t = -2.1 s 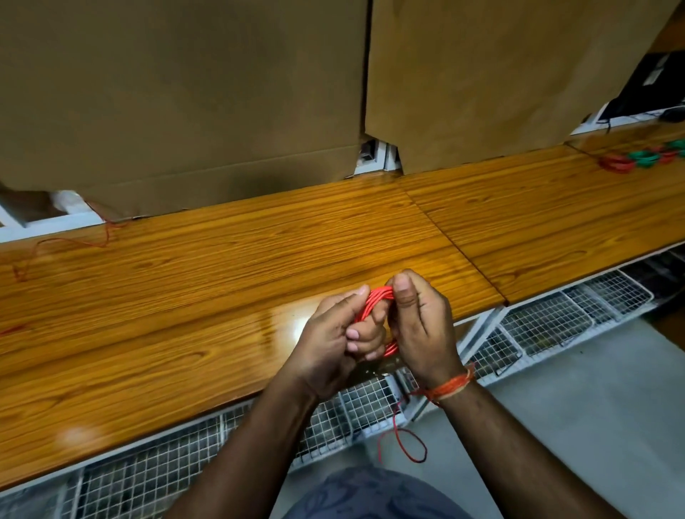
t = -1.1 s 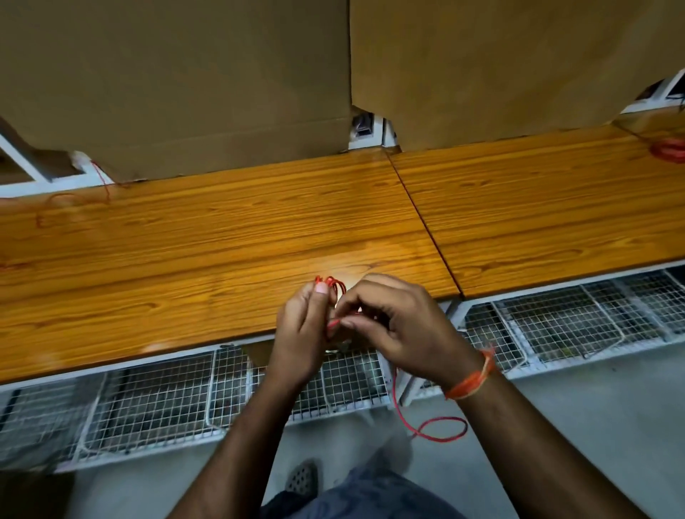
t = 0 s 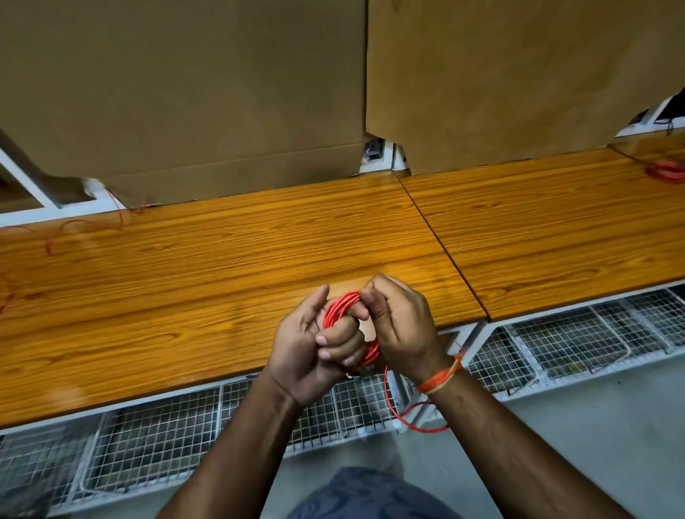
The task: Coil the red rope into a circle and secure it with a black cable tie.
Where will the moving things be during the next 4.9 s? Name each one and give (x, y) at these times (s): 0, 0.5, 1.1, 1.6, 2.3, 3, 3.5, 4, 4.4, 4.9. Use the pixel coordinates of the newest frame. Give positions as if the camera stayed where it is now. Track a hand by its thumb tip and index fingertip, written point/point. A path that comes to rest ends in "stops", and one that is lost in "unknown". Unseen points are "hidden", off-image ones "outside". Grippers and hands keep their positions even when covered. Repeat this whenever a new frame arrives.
red rope: (352, 326) (295, 316) (311, 325) (339, 349) (310, 335) (277, 317) (283, 311) (282, 303) (284, 300) (302, 304)
left hand: (336, 287)/(371, 314) (274, 293)/(276, 302) (291, 299)/(312, 319) (326, 314)/(338, 343) (296, 308)/(307, 323) (258, 283)/(262, 302) (266, 290)/(264, 302) (258, 283)/(264, 294) (258, 275)/(271, 290) (270, 275)/(283, 295)
right hand: (372, 279)/(368, 306) (358, 351)/(354, 336) (335, 348)/(325, 355) (360, 290)/(355, 284) (326, 312)/(316, 286) (318, 324)/(313, 305) (322, 332)/(318, 327) (303, 322)/(302, 321) (298, 308)/(303, 312) (318, 310)/(332, 293)

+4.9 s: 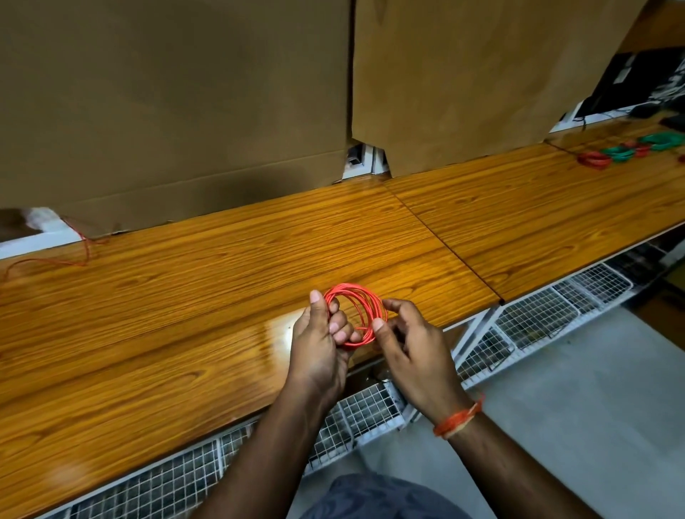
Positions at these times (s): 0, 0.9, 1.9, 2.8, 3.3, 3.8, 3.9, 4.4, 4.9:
red rope: (355, 315) (538, 272) (663, 210) outside outside outside outside outside outside
left hand: (316, 290)/(336, 308) (514, 248)/(527, 272) (634, 196)/(653, 204) outside outside outside outside outside outside
right hand: (375, 318)/(381, 299) (561, 271)/(562, 270) (678, 220)/(683, 208) outside outside outside outside outside outside

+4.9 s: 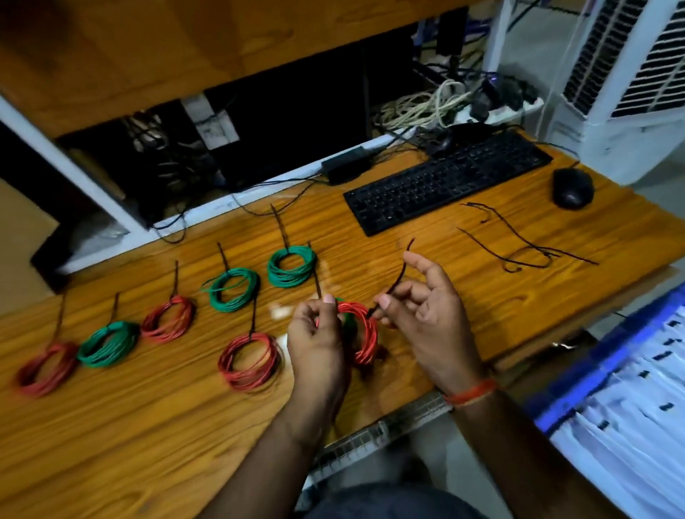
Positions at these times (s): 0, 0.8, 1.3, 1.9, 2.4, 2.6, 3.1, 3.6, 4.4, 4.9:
red rope: (356, 332) (108, 391) (110, 405) (117, 421) (124, 422) (124, 419) (129, 419) (120, 424) (120, 431) (119, 431)
black cable tie: (396, 279) (133, 381) (106, 385) (107, 368) (105, 367) (106, 368) (107, 377) (109, 378) (109, 382) (113, 378)
left hand: (329, 294)/(334, 311) (92, 352)/(84, 383) (103, 377)/(88, 395) (119, 381)/(104, 397) (126, 377)/(118, 389) (127, 375)/(119, 391) (116, 373)/(141, 386) (118, 377)/(120, 397) (115, 382)/(124, 402) (115, 386)/(125, 401)
right hand: (384, 297)/(405, 254) (134, 387)/(127, 388) (116, 394)/(102, 397) (102, 390)/(92, 391) (107, 380)/(98, 396) (111, 375)/(106, 369) (110, 379)/(109, 376) (119, 377)/(118, 372) (108, 378)/(117, 371) (112, 361)/(124, 374)

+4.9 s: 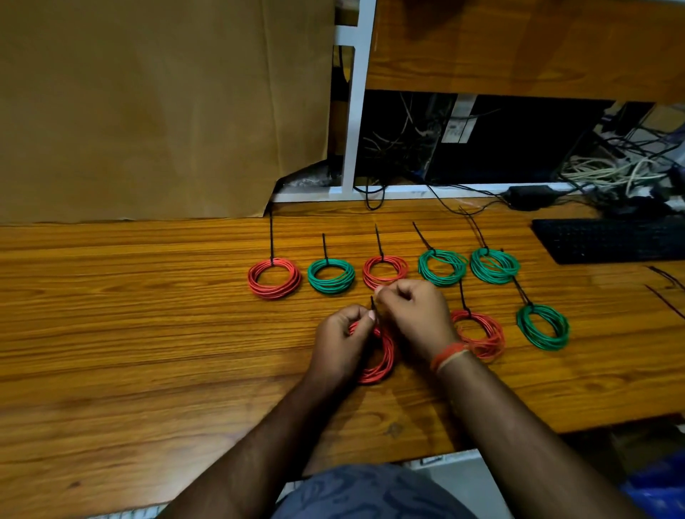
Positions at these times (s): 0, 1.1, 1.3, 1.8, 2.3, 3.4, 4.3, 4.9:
red rope: (372, 354) (397, 338) (407, 339) (432, 346) (431, 345) hidden hidden hidden
black cable tie: (374, 306) (412, 260) (414, 267) (431, 289) (441, 311) hidden hidden hidden
left hand: (373, 313)/(373, 330) (400, 307)/(408, 319) (406, 307)/(407, 325) (416, 312)/(408, 310) (393, 331)/(381, 324) outside unknown
right hand: (377, 291)/(382, 306) (431, 211)/(426, 216) (430, 216)/(428, 222) (437, 244)/(435, 239) (432, 285)/(425, 263) outside outside outside

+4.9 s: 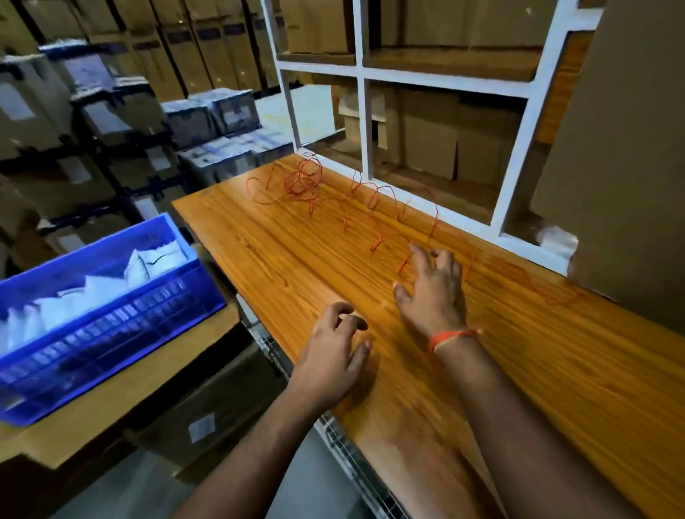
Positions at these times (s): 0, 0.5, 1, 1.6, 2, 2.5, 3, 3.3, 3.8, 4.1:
red rope: (345, 222) (338, 240) (321, 242) (325, 248) (327, 257) (400, 329) (478, 468) outside outside outside
left hand: (368, 339)/(363, 326) (328, 226)/(326, 219) (312, 222)/(305, 222) (311, 212)/(302, 225) (312, 224)/(304, 227) (385, 338)/(371, 333) outside/(465, 516) outside/(508, 506) (585, 509)/(679, 510) (615, 518)/(638, 517)
right hand: (397, 283)/(415, 244) (364, 274)/(362, 273) (330, 257)/(328, 260) (349, 260)/(343, 251) (350, 268)/(346, 266) (438, 369)/(425, 355) outside/(557, 505) outside outside outside

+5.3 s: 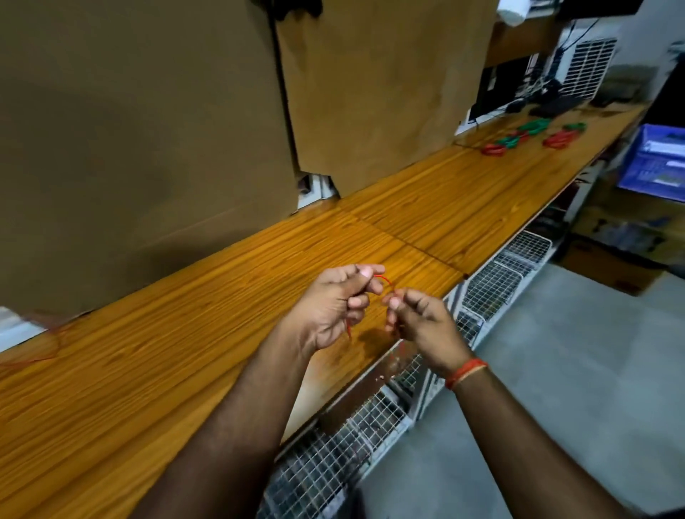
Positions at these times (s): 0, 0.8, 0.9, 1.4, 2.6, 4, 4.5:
red rope: (385, 287) (441, 273) (440, 272) (459, 245) (507, 250) (427, 271) (436, 252)
left hand: (368, 274)/(381, 276) (389, 218)/(404, 214) (399, 217)/(409, 210) (447, 229)/(452, 262) (479, 230)/(498, 241) (365, 228)/(384, 226) (412, 232)/(431, 241)
right hand: (391, 301)/(382, 304) (478, 296)/(474, 304) (475, 284)/(474, 295) (469, 242)/(472, 242) (498, 230)/(506, 232) (452, 259)/(447, 260) (421, 230)/(412, 238)

